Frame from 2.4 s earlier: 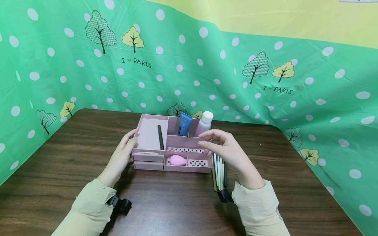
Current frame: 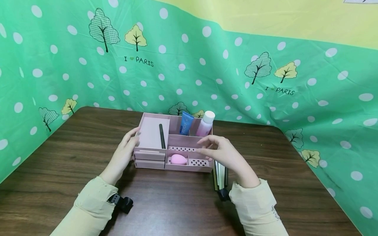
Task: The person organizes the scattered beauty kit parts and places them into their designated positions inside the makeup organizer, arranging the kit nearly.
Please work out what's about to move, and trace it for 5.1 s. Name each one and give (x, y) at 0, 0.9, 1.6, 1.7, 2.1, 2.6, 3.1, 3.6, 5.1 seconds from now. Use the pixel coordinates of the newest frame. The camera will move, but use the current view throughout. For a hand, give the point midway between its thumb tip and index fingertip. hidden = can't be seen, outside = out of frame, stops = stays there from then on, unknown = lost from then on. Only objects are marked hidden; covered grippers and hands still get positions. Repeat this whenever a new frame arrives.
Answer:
right hand: (203, 149) (218, 143) (224, 142) (225, 142) (226, 142) (228, 144) (227, 145) (225, 144) (213, 149)

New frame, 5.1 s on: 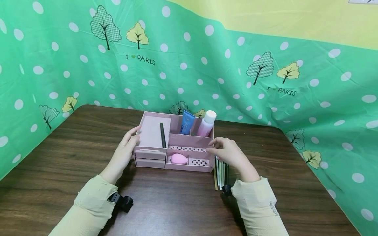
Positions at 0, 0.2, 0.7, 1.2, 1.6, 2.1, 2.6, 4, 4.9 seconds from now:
black cosmetic pencil with metallic end: (227, 172) (227, 172) (227, 172) (227, 172) (227, 172) (227, 172) (227, 172) (227, 171) (226, 165)
right hand: (214, 149) (214, 149) (214, 149) (214, 148) (218, 146) (225, 147) (229, 151) (230, 159) (230, 150)

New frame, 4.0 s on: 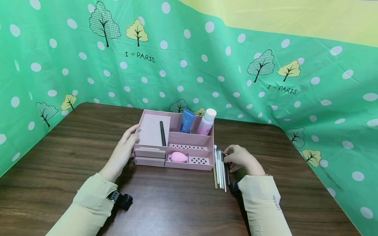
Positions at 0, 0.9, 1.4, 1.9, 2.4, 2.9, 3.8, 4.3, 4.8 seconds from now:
black cosmetic pencil with metallic end: (227, 169) (226, 163) (221, 155) (214, 149) (210, 150) (205, 152) (197, 151) (190, 147) (178, 136)
right hand: (230, 158) (230, 149) (227, 138) (222, 133) (217, 133) (212, 136) (204, 133) (197, 129) (184, 117)

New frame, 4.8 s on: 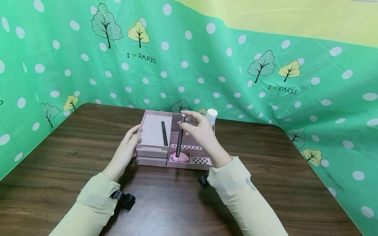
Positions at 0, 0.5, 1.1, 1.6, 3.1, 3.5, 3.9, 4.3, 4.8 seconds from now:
black cosmetic pencil with metallic end: (180, 136) (168, 128) (163, 127) (163, 125) (164, 133) (160, 133) stops
right hand: (186, 118) (172, 110) (166, 108) (165, 108) (167, 120) (176, 124) (189, 131) (211, 135) (226, 138)

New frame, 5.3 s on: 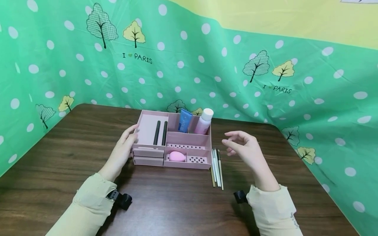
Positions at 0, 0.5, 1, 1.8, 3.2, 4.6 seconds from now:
right hand: (231, 139) (231, 144) (228, 149) (222, 157) (222, 165) (223, 161)

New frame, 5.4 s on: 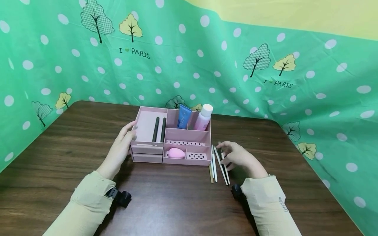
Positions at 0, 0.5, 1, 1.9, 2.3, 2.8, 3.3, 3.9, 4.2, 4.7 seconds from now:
white-handled makeup brush: (224, 163) (223, 156) (222, 153) (215, 147) (212, 147) (208, 148) (190, 145) (177, 142) (171, 138) (162, 133)
right hand: (225, 155) (225, 151) (223, 146) (219, 142) (216, 141) (210, 141) (193, 138) (180, 135) (173, 130) (166, 125)

